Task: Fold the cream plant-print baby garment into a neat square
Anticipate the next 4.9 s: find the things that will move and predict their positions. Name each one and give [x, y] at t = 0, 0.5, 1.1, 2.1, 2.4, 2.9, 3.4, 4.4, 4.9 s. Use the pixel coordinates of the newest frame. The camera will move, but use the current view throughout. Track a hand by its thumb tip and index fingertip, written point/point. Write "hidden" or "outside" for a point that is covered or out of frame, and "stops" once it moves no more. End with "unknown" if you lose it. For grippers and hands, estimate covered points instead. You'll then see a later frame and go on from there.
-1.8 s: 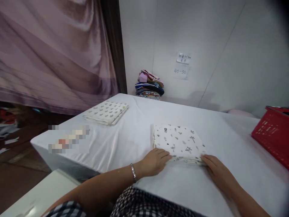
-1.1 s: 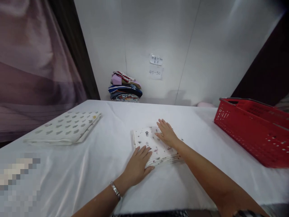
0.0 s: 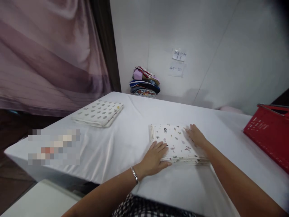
cream plant-print baby garment: [176, 143] [177, 143] [180, 132] [183, 128] [182, 128] [182, 128] stops
left hand: [170, 164]/[170, 149] [155, 142]/[154, 135] [160, 134]/[161, 128] [162, 130]/[165, 126] [160, 130]/[164, 127] [163, 131]/[165, 127] [161, 131]/[164, 125] [168, 133]/[171, 132] [167, 132]/[170, 132]
right hand: [187, 130]/[189, 126] [192, 141]/[196, 136] [188, 120]/[187, 116] [184, 146]/[181, 141] [184, 147]/[181, 141] [185, 148]/[181, 142] [185, 148]/[181, 144] [176, 138]/[176, 141] [177, 139]/[175, 139]

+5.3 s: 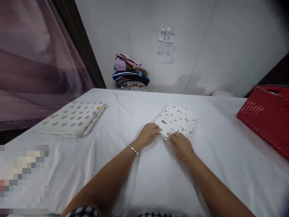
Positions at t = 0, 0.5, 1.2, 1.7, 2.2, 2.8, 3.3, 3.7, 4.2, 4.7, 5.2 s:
left hand: [159, 134]/[163, 131] [159, 132]/[163, 131] [160, 132]/[162, 131] [159, 131]/[161, 131] [162, 136]/[165, 136] [162, 135]/[163, 137] [155, 132]/[160, 130] [152, 130]/[157, 126] [151, 129]/[156, 126] [151, 131]/[156, 126] [154, 131]/[157, 127]
right hand: [170, 138]/[168, 138] [170, 140]/[169, 139] [171, 139]/[169, 137] [173, 138]/[171, 138] [173, 138]/[172, 140] [172, 141]/[170, 142] [174, 139]/[171, 139] [174, 139]/[170, 137] [173, 139]/[170, 137] [162, 134]/[161, 133] [163, 132]/[162, 134]

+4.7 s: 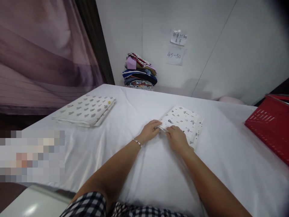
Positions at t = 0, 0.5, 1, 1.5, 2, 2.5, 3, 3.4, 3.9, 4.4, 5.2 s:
cream plant-print baby garment: [182, 124] [183, 123] [182, 123] [182, 124] [182, 122] [181, 124] [179, 124] [171, 126] stops
left hand: [158, 129]/[163, 124] [160, 129]/[164, 125] [161, 128]/[163, 126] [160, 127]/[163, 127] [160, 127]/[163, 126] [169, 140]/[176, 134] [172, 138]/[178, 139] [142, 131]/[152, 128] [164, 137]/[165, 134] stops
right hand: [168, 132]/[167, 131] [169, 131]/[167, 132] [168, 131]/[167, 132] [169, 132]/[167, 132] [180, 143]/[175, 136] [193, 140]/[191, 134] [188, 143]/[188, 136] [196, 143]/[192, 139] [193, 137]/[188, 134] [195, 138]/[189, 133] [192, 137]/[187, 133]

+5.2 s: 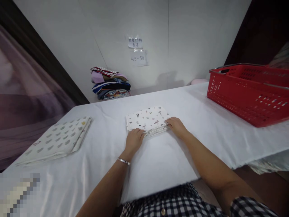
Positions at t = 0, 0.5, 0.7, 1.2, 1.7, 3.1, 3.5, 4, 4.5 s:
left hand: [144, 133]/[144, 132] [143, 134]/[143, 134] [143, 134]/[143, 134] [144, 135]/[144, 134] [144, 136]/[144, 134] [172, 124]/[172, 124] stops
right hand: [169, 124]/[164, 123] [170, 124]/[165, 124] [170, 124]/[165, 124] [170, 125]/[165, 125] [174, 123]/[169, 121] [177, 123]/[174, 124] stops

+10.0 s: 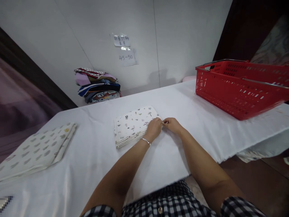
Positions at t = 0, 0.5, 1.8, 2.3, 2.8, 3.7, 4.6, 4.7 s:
left hand: [162, 123]/[163, 126] [151, 130]/[151, 129] [134, 138]/[136, 133] [133, 136]/[135, 136] [133, 136]/[135, 137] [132, 137]/[135, 137] [140, 141]/[142, 132] [140, 141]/[142, 133]
right hand: [164, 125]/[162, 124] [164, 125]/[162, 124] [164, 126]/[163, 124] [155, 126]/[153, 125] [154, 128]/[152, 129] [155, 128]/[153, 129] [148, 125]/[146, 124] [143, 128]/[141, 125]

